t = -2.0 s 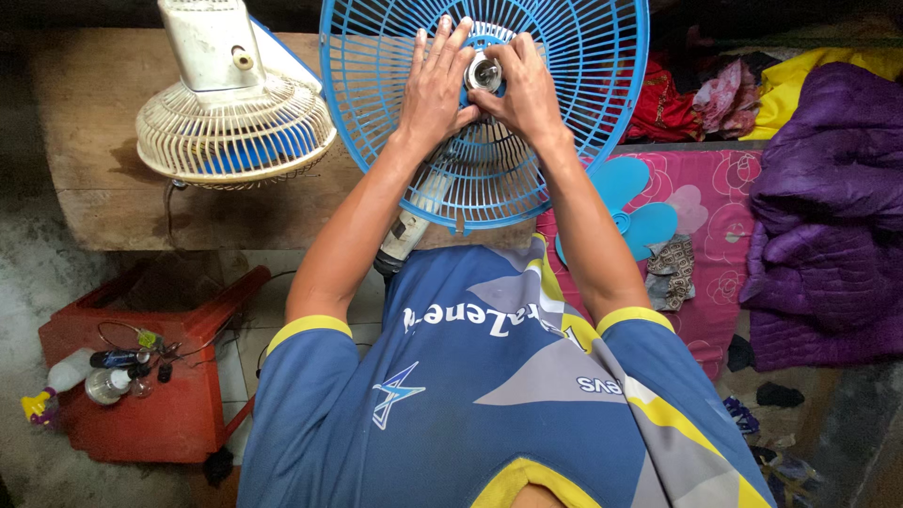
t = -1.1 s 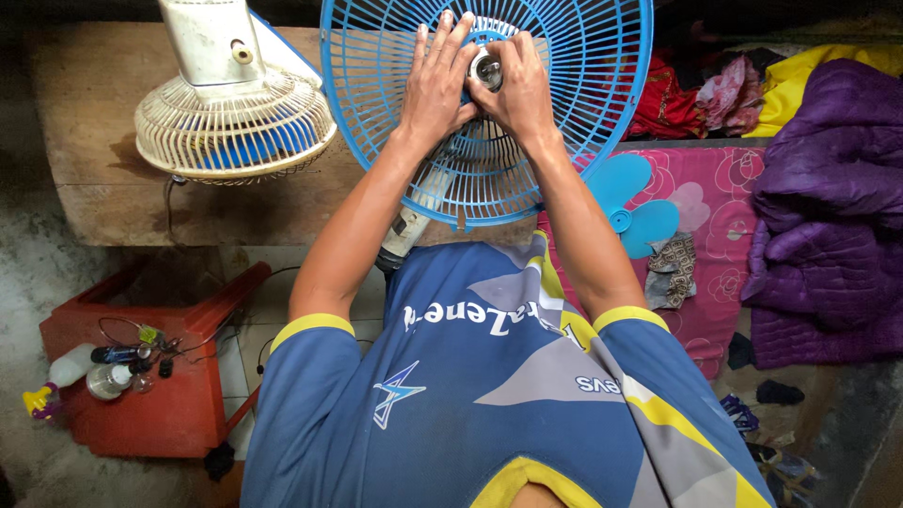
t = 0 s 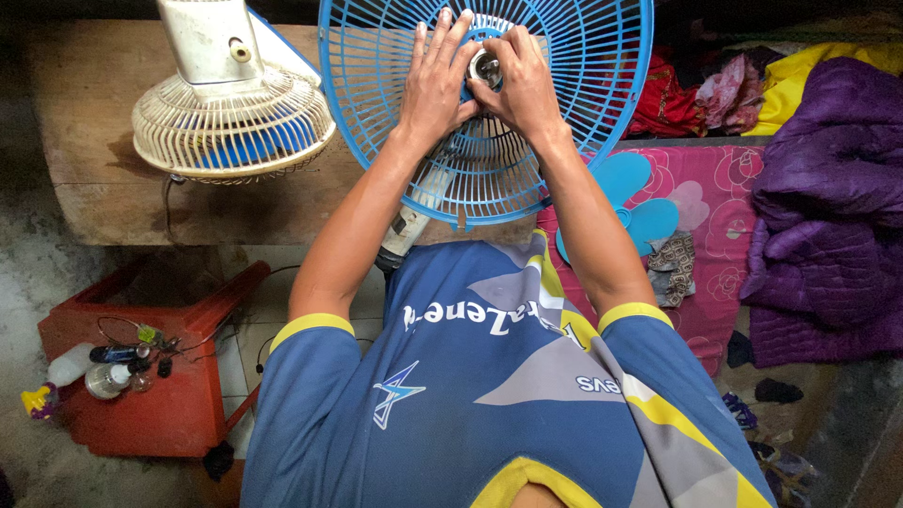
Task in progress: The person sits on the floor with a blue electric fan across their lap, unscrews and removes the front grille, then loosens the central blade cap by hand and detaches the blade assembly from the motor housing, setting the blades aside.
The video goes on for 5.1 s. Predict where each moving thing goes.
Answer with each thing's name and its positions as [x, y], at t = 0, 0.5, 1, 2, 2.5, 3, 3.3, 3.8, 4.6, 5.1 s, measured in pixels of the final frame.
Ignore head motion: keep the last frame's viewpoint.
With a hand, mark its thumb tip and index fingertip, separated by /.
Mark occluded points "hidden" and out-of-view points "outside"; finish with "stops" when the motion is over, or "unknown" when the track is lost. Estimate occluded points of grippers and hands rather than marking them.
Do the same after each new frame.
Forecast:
left hand: [481, 100]/[481, 39] [489, 107]/[473, 40] [487, 110]/[472, 45] [487, 108]/[470, 15] [480, 109]/[468, 24] [471, 96]/[466, 53] [480, 86]/[468, 43] [474, 87]/[468, 43] [459, 91]/[465, 50] [464, 87]/[473, 44]

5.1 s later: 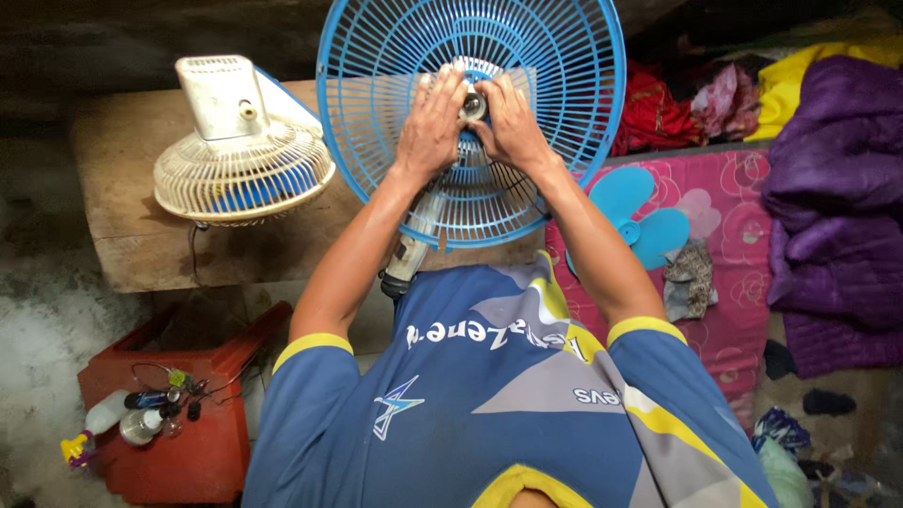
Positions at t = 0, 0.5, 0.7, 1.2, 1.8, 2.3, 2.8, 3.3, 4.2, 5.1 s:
white plastic grille lock nut: [473, 106] [484, 128] [489, 133] [503, 149] stops
turquoise three-blade fan propeller: [629, 231] [629, 231] [629, 231] [629, 231] [629, 231] [629, 231] [629, 231] [608, 229] [592, 227] [621, 218]
left hand: [461, 120]/[466, 81] [469, 137]/[477, 98] [474, 141]/[483, 103] [487, 154]/[501, 114] [488, 170]/[499, 137] [568, 216]/[596, 195] [569, 248]/[600, 223] [557, 247]/[580, 220] [542, 252]/[564, 219] [581, 238]/[600, 205]
right hand: [469, 125]/[477, 85] [480, 141]/[487, 104] [483, 146]/[492, 110] [493, 152]/[506, 118] [503, 156]/[524, 123] [581, 202]/[605, 181] [598, 253]/[626, 236] [573, 256]/[602, 237] [567, 254]/[587, 240] [611, 247]/[618, 234]

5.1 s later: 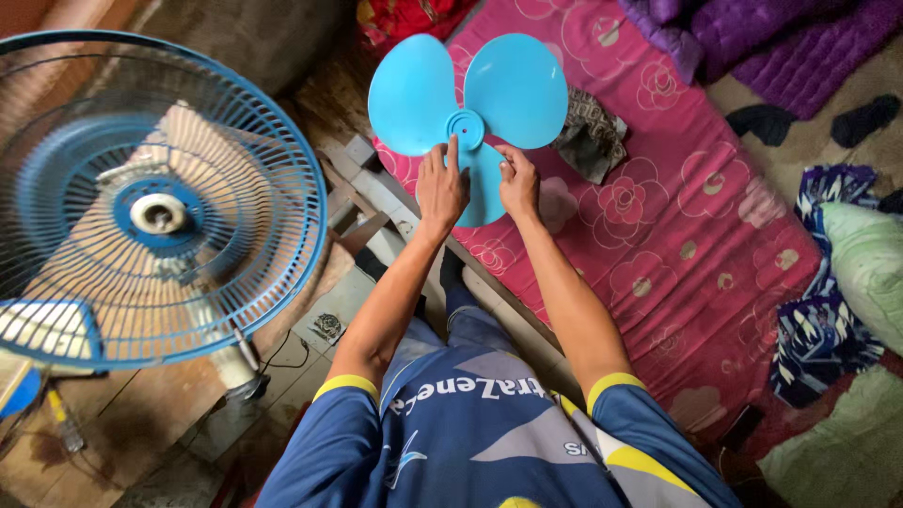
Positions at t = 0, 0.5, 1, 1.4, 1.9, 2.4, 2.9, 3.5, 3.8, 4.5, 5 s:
turquoise three-blade fan propeller: [464, 130] [437, 131] [447, 124] [390, 133] [265, 166] [222, 186] stops
left hand: [468, 170]/[454, 128] [448, 153]/[431, 95] [470, 142]/[428, 85] [409, 148]/[373, 92] [296, 174]/[260, 127] [258, 196]/[200, 158] stops
right hand: [501, 156]/[496, 138] [490, 134]/[481, 120] [481, 137]/[469, 89] [428, 139]/[397, 85] [314, 174]/[268, 126] [275, 186]/[226, 139] stops

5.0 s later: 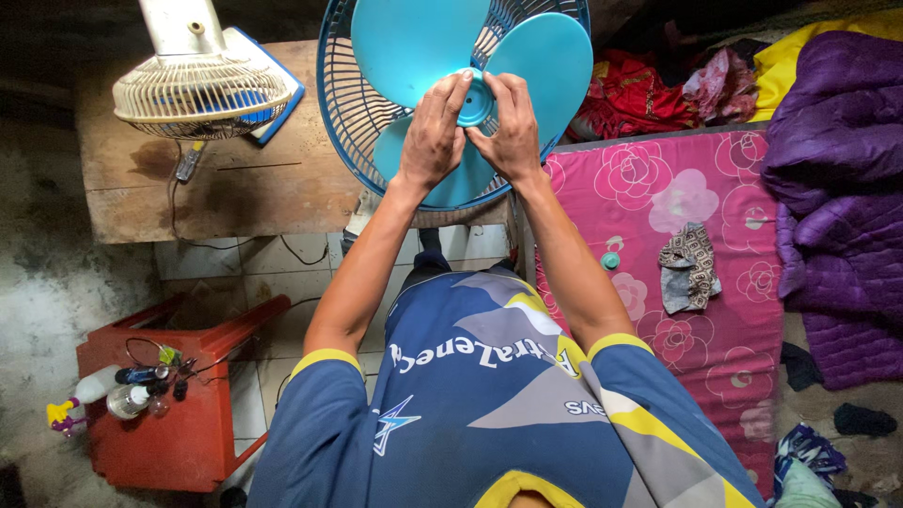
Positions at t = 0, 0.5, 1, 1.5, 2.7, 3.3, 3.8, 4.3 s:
turquoise three-blade fan propeller: [470, 99] [474, 100] [475, 100] [470, 99] [454, 88] [451, 62] [452, 68] [449, 71]
left hand: [453, 126]/[466, 71] [457, 128]/[469, 72] [455, 126]/[471, 74] [453, 127]/[467, 73] [450, 118]/[450, 75] [449, 96]/[443, 49] [448, 98]/[449, 57] [451, 77]/[449, 69]
right hand: [471, 127]/[488, 74] [474, 127]/[491, 75] [473, 127]/[489, 76] [469, 126]/[483, 73] [460, 114]/[459, 91] [458, 93]/[461, 70] [457, 101]/[462, 79] [463, 69]/[455, 33]

